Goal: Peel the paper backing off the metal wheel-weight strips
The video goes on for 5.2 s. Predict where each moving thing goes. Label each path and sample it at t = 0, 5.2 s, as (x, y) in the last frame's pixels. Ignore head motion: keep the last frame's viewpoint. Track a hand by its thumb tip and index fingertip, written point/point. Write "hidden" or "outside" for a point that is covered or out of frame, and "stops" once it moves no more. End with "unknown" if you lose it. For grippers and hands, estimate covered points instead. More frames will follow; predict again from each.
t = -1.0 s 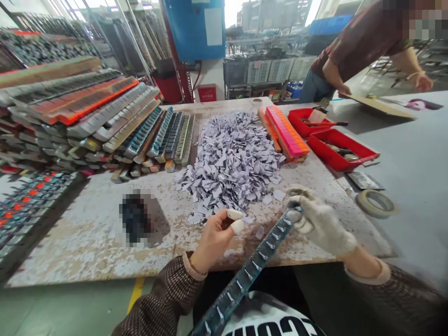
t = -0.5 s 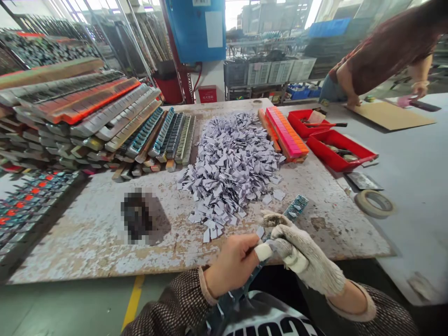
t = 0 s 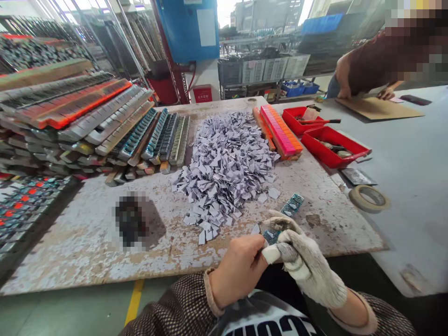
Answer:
teal slotted strip: (266, 241) outside
gray slotted strip: (183, 140) (172, 133)
left hand: (269, 249)/(256, 263) (190, 164)/(185, 159)

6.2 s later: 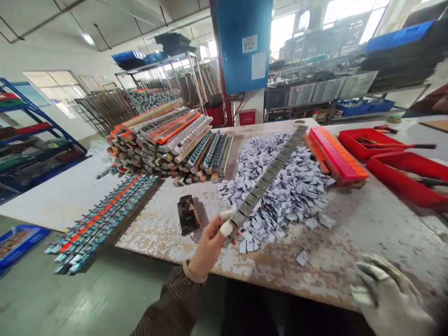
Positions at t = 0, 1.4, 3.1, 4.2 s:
gray slotted strip: (266, 179) (348, 260) (338, 257) (337, 253)
handful of small white pieces: hidden hidden (312, 318) (295, 290)
left hand: (232, 225)/(236, 215) (295, 302)/(284, 277) (309, 314)/(291, 326) (292, 309)/(285, 286)
right hand: (355, 274)/(363, 269) (308, 246)/(306, 248) (327, 318)/(319, 307) (298, 289)/(292, 289)

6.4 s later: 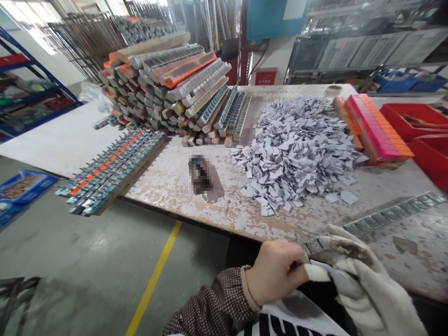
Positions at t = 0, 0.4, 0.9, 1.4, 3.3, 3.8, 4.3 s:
gray slotted strip: (371, 224) (362, 225) (356, 223) (356, 222) (362, 223) (367, 221) (359, 221)
handful of small white pieces: (323, 267) hidden hidden hidden (317, 237) (340, 267) (337, 247)
left hand: (325, 276)/(301, 279) (323, 288)/(308, 290) (296, 261)/(288, 249) (295, 252)/(283, 236) (315, 238)/(290, 249) (343, 270)/(308, 275) (305, 244)/(294, 236)
right hand: (337, 271)/(327, 246) (324, 269)/(315, 262) (314, 242)/(311, 241) (308, 241)/(309, 244) (323, 223)/(307, 219) unknown

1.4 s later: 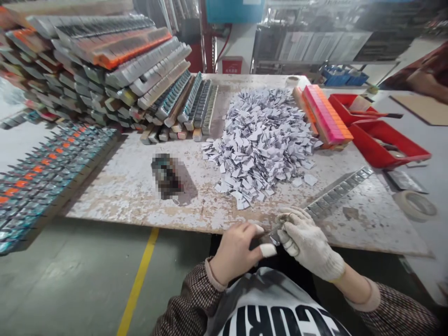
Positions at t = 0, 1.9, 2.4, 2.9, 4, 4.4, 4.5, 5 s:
gray slotted strip: (318, 205) (324, 208) (328, 206) (321, 206) (320, 205) (320, 204) (319, 205) (316, 205)
handful of small white pieces: hidden (289, 228) (309, 255) (305, 232) (305, 226) (318, 222) (314, 224) hidden
left hand: (271, 245)/(259, 230) (287, 231)/(266, 245) (313, 258)/(283, 268) (279, 236)/(269, 229) (280, 219)/(278, 217) (282, 230)/(277, 219) (280, 242)/(275, 225) (273, 247)/(275, 233)
right hand: (281, 230)/(283, 233) (292, 213)/(278, 211) unknown

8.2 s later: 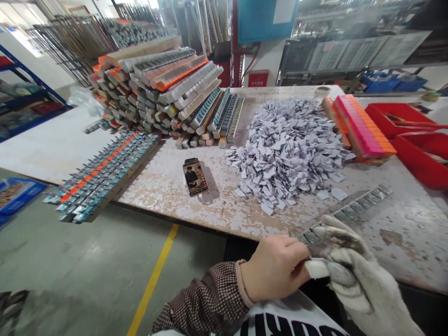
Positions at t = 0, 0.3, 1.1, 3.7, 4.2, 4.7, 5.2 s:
gray slotted strip: (333, 220) (329, 222) (319, 223) (326, 225) (331, 221) (329, 222) (327, 222)
handful of small white pieces: (322, 262) (318, 270) hidden (313, 242) (338, 263) (323, 260) (325, 234)
left hand: (318, 268)/(298, 270) (317, 279)/(301, 276) (274, 269)/(276, 252) (317, 251)/(288, 252) (346, 283)/(309, 278) (321, 269)/(303, 269) (296, 268)/(290, 245)

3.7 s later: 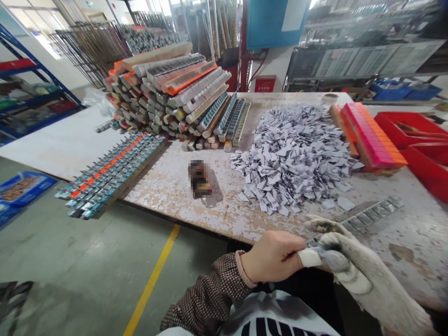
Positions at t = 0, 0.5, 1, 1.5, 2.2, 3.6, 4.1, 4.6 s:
gray slotted strip: (333, 235) (337, 231) (335, 232) (333, 232) (322, 237) (333, 237) (330, 236) (325, 237)
handful of small white pieces: (318, 252) (344, 275) (329, 271) (331, 244) (319, 245) (322, 244) (323, 251) (325, 258)
left hand: (323, 262)/(292, 261) (352, 298)/(313, 289) (325, 280)/(307, 280) (300, 278)/(294, 253) (292, 242)/(290, 237) (331, 255)/(307, 247) (353, 288)/(314, 281) (342, 275)/(302, 269)

